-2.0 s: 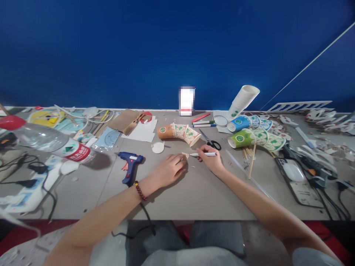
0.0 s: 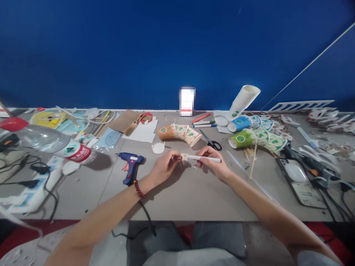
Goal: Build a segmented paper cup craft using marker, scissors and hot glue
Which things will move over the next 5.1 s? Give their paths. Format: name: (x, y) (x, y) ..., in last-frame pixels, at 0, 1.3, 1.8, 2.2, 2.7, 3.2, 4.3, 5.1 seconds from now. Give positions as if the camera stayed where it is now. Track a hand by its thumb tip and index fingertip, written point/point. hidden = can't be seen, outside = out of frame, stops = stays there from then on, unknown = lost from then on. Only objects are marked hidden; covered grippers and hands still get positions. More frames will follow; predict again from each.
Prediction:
white marker with brown end: (204, 158) (204, 164) (212, 153) (203, 161) (206, 164) stops
blue hot glue gun: (132, 165) (132, 165) (132, 165) (132, 165) (130, 168) (131, 170) (168, 190) (175, 193)
long translucent glue stick: (250, 177) (250, 177) (250, 177) (250, 177) (268, 198) (263, 195) (224, 212) (220, 213)
left hand: (179, 160)/(179, 158) (186, 172)/(185, 170) (182, 176)/(188, 164) (154, 170)/(150, 159) (135, 174)/(125, 169) (133, 177)/(126, 176) (163, 194)/(157, 190) (169, 197)/(165, 194)
right hand: (201, 159)/(201, 157) (199, 160)/(202, 163) (208, 154)/(205, 154) (207, 173)/(200, 166) (235, 162)/(232, 160) (233, 170)/(230, 168) (199, 197)/(194, 194) (197, 189)/(192, 196)

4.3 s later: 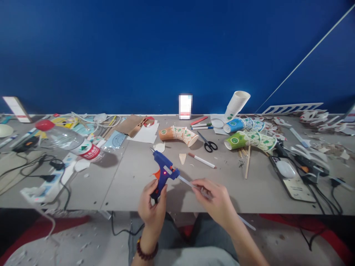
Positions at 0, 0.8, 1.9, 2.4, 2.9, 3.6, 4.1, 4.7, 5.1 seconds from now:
blue hot glue gun: (165, 170) (170, 172) (173, 172) (173, 170) (173, 165) (192, 168) (201, 161) (203, 155) (207, 154)
long translucent glue stick: (216, 202) (213, 203) (218, 202) (216, 202) (216, 198) (246, 214) (267, 204) (267, 195) (266, 194)
left hand: (163, 187)/(157, 183) (168, 191)/(164, 186) (172, 191)/(168, 187) (172, 189)/(168, 186) (173, 184)/(168, 181) (190, 185)/(186, 183) (183, 181)/(185, 177) (185, 164)/(183, 158) (181, 159)/(180, 159)
right hand: (195, 189)/(191, 187) (193, 183)/(189, 190) (195, 186)/(193, 188) (197, 185)/(194, 181) (181, 201)/(176, 192) (183, 176)/(179, 175) (193, 171)/(189, 168) (197, 166)/(194, 165) (197, 165)/(194, 164)

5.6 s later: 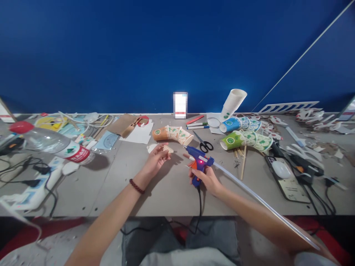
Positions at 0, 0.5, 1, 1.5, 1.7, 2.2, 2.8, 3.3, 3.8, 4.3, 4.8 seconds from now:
left hand: (169, 151)/(167, 145) (173, 154)/(171, 151) (174, 152)/(170, 146) (175, 153)/(171, 148) stops
right hand: (191, 169)/(190, 169) (190, 170)/(189, 166) (192, 167)/(190, 168) (190, 169)/(188, 169) (189, 168)/(188, 170) (189, 168)/(190, 172) (189, 168)/(191, 172) (188, 170)/(192, 174) (189, 171)/(193, 175) stops

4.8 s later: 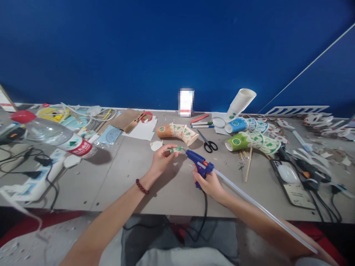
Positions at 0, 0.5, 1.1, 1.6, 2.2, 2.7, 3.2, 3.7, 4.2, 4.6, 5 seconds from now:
small triangular paper cup piece: (177, 149) (177, 149) (171, 145) (165, 140) (164, 138) (169, 141) (170, 142) (178, 147) (185, 146) (200, 132) (201, 132)
blue hot glue gun: (200, 164) (200, 163) (200, 163) (194, 164) (179, 174) (181, 174) (181, 175) (181, 178) stops
long translucent glue stick: (263, 208) (263, 207) (263, 205) (242, 184) (234, 179) (230, 182) (230, 187) (221, 181) stops
left hand: (180, 152)/(176, 147) (180, 151)/(176, 147) (175, 148)/(171, 144) (166, 144)/(164, 139) (166, 142)/(163, 137) (172, 145)/(168, 139) (172, 146)/(168, 140) (177, 151)/(172, 146) (184, 150)/(181, 142) (183, 139)/(182, 128) (178, 135)/(187, 127)
right hand: (192, 171)/(196, 177) (192, 170)/(195, 174) (193, 167)/(190, 166) (191, 167)/(192, 182) (176, 177)/(186, 186) (176, 180)/(187, 187) (178, 182)/(188, 190) (185, 157)/(185, 148) (185, 148)/(185, 147) (200, 132)/(200, 133) (201, 132)/(201, 132)

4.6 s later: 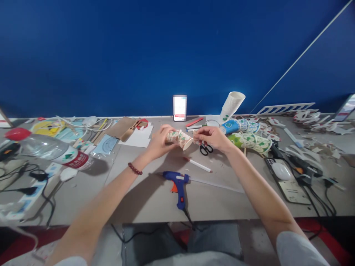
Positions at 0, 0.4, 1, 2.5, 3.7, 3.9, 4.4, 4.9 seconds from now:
left hand: (179, 144)/(176, 133) (174, 140)/(182, 132) (172, 141)/(172, 129) (175, 142)/(176, 128) (177, 144)/(179, 130) stops

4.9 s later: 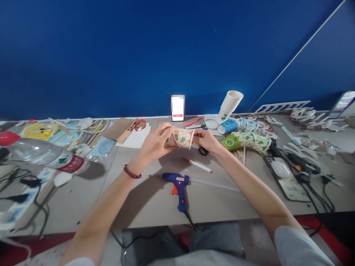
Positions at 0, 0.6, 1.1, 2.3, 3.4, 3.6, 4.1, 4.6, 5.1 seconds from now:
small triangular paper cup piece: (195, 137) (195, 138) (195, 138) (189, 135) hidden hidden hidden hidden (182, 135)
orange segmented paper cup craft: (177, 137) (177, 137) (177, 137) (171, 134) (178, 135) (178, 135) (169, 132) (163, 129) (165, 132)
left hand: (176, 145)/(177, 131) (176, 145)/(177, 131) (177, 145)/(177, 132) (172, 141)/(172, 128) (171, 140)/(175, 128) (172, 140)/(177, 130) (168, 136)/(177, 126) (162, 134)/(169, 120) (161, 136)/(169, 125)
right hand: (189, 139)/(190, 139) (189, 138)/(190, 139) (189, 138)/(191, 139) (189, 137)/(189, 133) (183, 149)/(185, 123) (183, 150)/(182, 126) (183, 161)/(178, 160) (187, 231)/(194, 242) outside

